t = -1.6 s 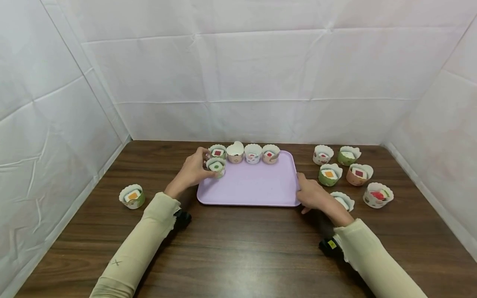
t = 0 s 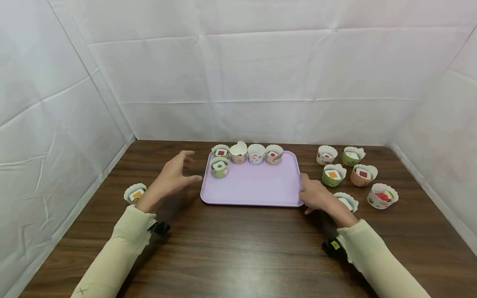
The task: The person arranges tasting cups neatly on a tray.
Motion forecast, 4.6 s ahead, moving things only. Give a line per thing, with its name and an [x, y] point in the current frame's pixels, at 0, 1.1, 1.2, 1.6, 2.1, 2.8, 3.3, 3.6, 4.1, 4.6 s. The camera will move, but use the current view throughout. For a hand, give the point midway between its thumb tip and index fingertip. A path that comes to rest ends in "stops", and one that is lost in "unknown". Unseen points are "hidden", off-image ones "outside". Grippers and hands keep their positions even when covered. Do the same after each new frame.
green paper cup with orange-topped sweet: [135, 195] [135, 195] [135, 195] [137, 196] [137, 195] [145, 189] [160, 181] [171, 176] [191, 167] [210, 159]
left hand: [201, 164] [149, 184] [148, 187] [147, 192] [148, 191] [156, 182] [170, 177] [180, 171] [198, 162] [217, 156]

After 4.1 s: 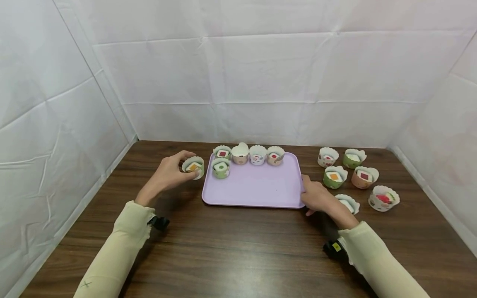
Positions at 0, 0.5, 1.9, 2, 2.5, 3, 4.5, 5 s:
green paper cup with orange-topped sweet: [193, 168] [212, 160] [241, 167] stops
left hand: [200, 163] [219, 157] [246, 165] [245, 165] [245, 166] [240, 166] [211, 177] [213, 178]

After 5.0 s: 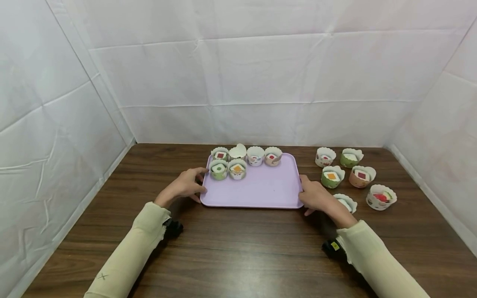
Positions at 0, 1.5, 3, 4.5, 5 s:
white paper cup with watermelon sweet: [381, 197] [381, 197] [382, 197] [347, 166] [316, 163]
right hand: [300, 183] [379, 178] [376, 192] [341, 163] [312, 160]

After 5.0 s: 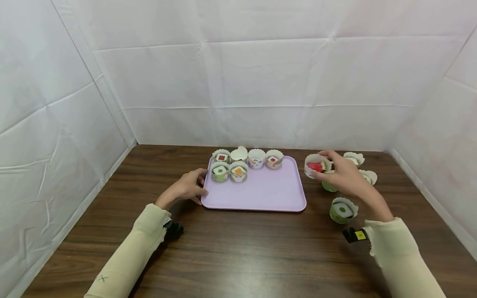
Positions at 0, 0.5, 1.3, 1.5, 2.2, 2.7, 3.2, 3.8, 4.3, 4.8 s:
white paper cup with watermelon sweet: [317, 166] [287, 163] [260, 168] [259, 170] stops
right hand: [314, 163] [284, 161] [261, 163] [262, 165] [261, 167] [260, 167] [262, 164] [270, 167] [302, 179] [332, 201]

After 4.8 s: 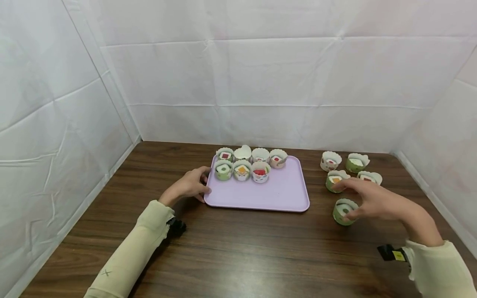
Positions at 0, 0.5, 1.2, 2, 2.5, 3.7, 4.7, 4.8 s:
green paper cup with green-topped sweet: [346, 212] [346, 212] [346, 212] [345, 209] [344, 203] [304, 178] [282, 170] [281, 170]
right hand: [335, 202] [338, 210] [340, 208] [340, 205] [338, 199] [302, 176] [282, 166] [281, 166]

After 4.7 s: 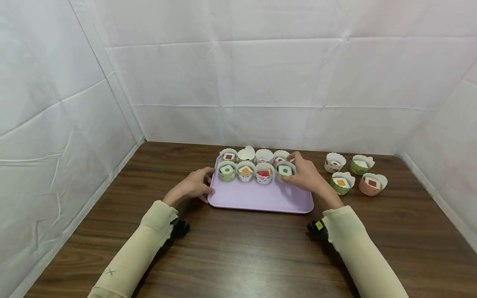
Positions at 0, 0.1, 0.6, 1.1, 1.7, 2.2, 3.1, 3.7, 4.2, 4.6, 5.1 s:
right hand: [285, 167] [285, 167] [284, 168] [284, 169] [284, 170] [290, 167] [347, 168] [368, 170] [368, 177] stops

